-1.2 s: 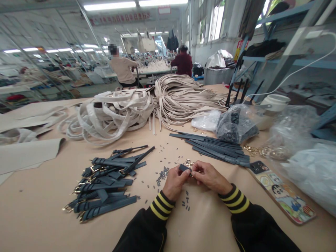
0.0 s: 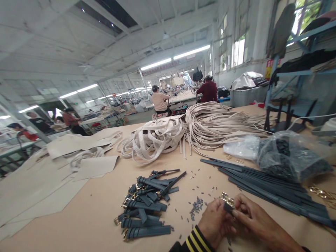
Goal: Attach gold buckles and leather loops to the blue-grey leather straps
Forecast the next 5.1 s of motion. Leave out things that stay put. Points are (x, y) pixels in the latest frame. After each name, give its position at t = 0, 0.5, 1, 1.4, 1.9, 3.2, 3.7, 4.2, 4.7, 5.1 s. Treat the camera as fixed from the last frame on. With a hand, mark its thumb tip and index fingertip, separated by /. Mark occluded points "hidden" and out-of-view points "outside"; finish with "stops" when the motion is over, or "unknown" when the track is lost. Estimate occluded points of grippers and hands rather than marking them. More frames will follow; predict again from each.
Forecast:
blue-grey leather strap: (230, 209) (231, 213) (234, 216) (236, 215) (237, 218) (266, 239) (251, 229) (252, 215) (238, 207) (237, 210)
gold buckle: (232, 215) (233, 219) (230, 215) (228, 212) hidden (233, 220) (230, 215) (227, 210) (225, 205) (227, 207)
small blue-grey leather loop: hidden hidden hidden hidden hidden (228, 165) (236, 174) (246, 186) (243, 209) (238, 210)
left hand: (226, 200)/(230, 207) (231, 208)/(233, 214) (229, 208)/(227, 213) (232, 207)/(229, 209) (239, 216)/(235, 218) (240, 221)/(236, 222) (238, 220)/(235, 220) (232, 208)/(229, 212) (229, 203)/(227, 206) (232, 206)/(229, 208)
right hand: (232, 209)/(236, 212) (235, 217)/(236, 219) (236, 217)/(238, 222) (238, 220)/(242, 223) (237, 222)/(240, 224) (243, 175)/(240, 173) (223, 163)/(225, 161) (247, 187)/(245, 186) (245, 207)/(241, 205) (241, 209)/(238, 206)

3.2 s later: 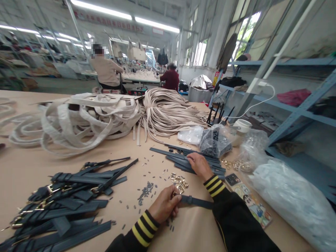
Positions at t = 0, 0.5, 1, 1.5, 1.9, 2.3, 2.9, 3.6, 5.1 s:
blue-grey leather strap: (197, 202) (189, 199) (191, 188) (182, 185) (181, 187) (181, 188) (186, 186) (181, 189) (181, 187)
gold buckle: (177, 197) (175, 193) (173, 190) (172, 186) (174, 187) (174, 188) hidden hidden hidden
small blue-grey leather loop: (179, 151) (184, 158) (191, 167) (186, 185) (182, 187) stops
left hand: (182, 196)/(179, 197) (181, 195)/(178, 196) (178, 187)/(175, 190) (176, 183)/(174, 186) (178, 186)/(175, 188) (178, 186)/(174, 191) (179, 189)/(176, 193) (181, 188)/(179, 190) (180, 186)/(180, 184)
right hand: (189, 159)/(187, 157) (176, 150)/(177, 148) (191, 168)/(190, 167) (187, 184)/(185, 182) (184, 186)/(182, 184) (183, 186)/(180, 186) (181, 186)/(178, 187) (182, 187)/(182, 186) (184, 186)/(181, 183)

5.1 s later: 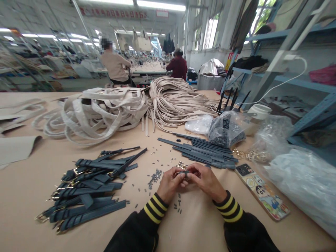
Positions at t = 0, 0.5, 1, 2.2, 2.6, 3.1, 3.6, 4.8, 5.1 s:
blue-grey leather strap: (187, 174) (190, 179) (190, 180) (186, 180) (188, 182) (190, 183) (189, 183) hidden hidden
small blue-grey leather loop: (187, 173) (190, 179) (188, 180) (185, 180) (187, 183) (189, 183) (188, 184) hidden hidden
left hand: (186, 173)/(186, 172) (188, 176)/(188, 175) (187, 178)/(187, 177) (185, 178)/(187, 178) (188, 179)/(189, 179) (188, 180)/(189, 181) (187, 178)/(188, 180) (185, 179)/(187, 176) (176, 180)/(177, 181)
right hand: (190, 173)/(187, 170) (194, 182)/(196, 187) (189, 182)/(195, 186) (188, 179)/(192, 184) (192, 182)/(195, 183) (189, 184)/(193, 187) (189, 185)/(193, 188) (184, 187)/(187, 191) (179, 186)/(182, 188)

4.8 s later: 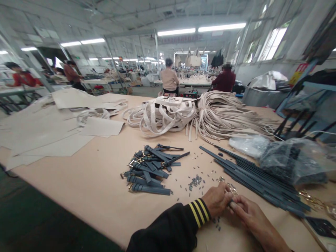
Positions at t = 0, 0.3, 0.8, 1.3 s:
left hand: (231, 193)/(232, 192) (223, 190)/(222, 192) (171, 151)/(170, 147) (212, 166)/(212, 168)
right hand: (229, 201)/(231, 207) (225, 198)/(226, 201) (232, 163)/(231, 162) (233, 166)/(231, 170)

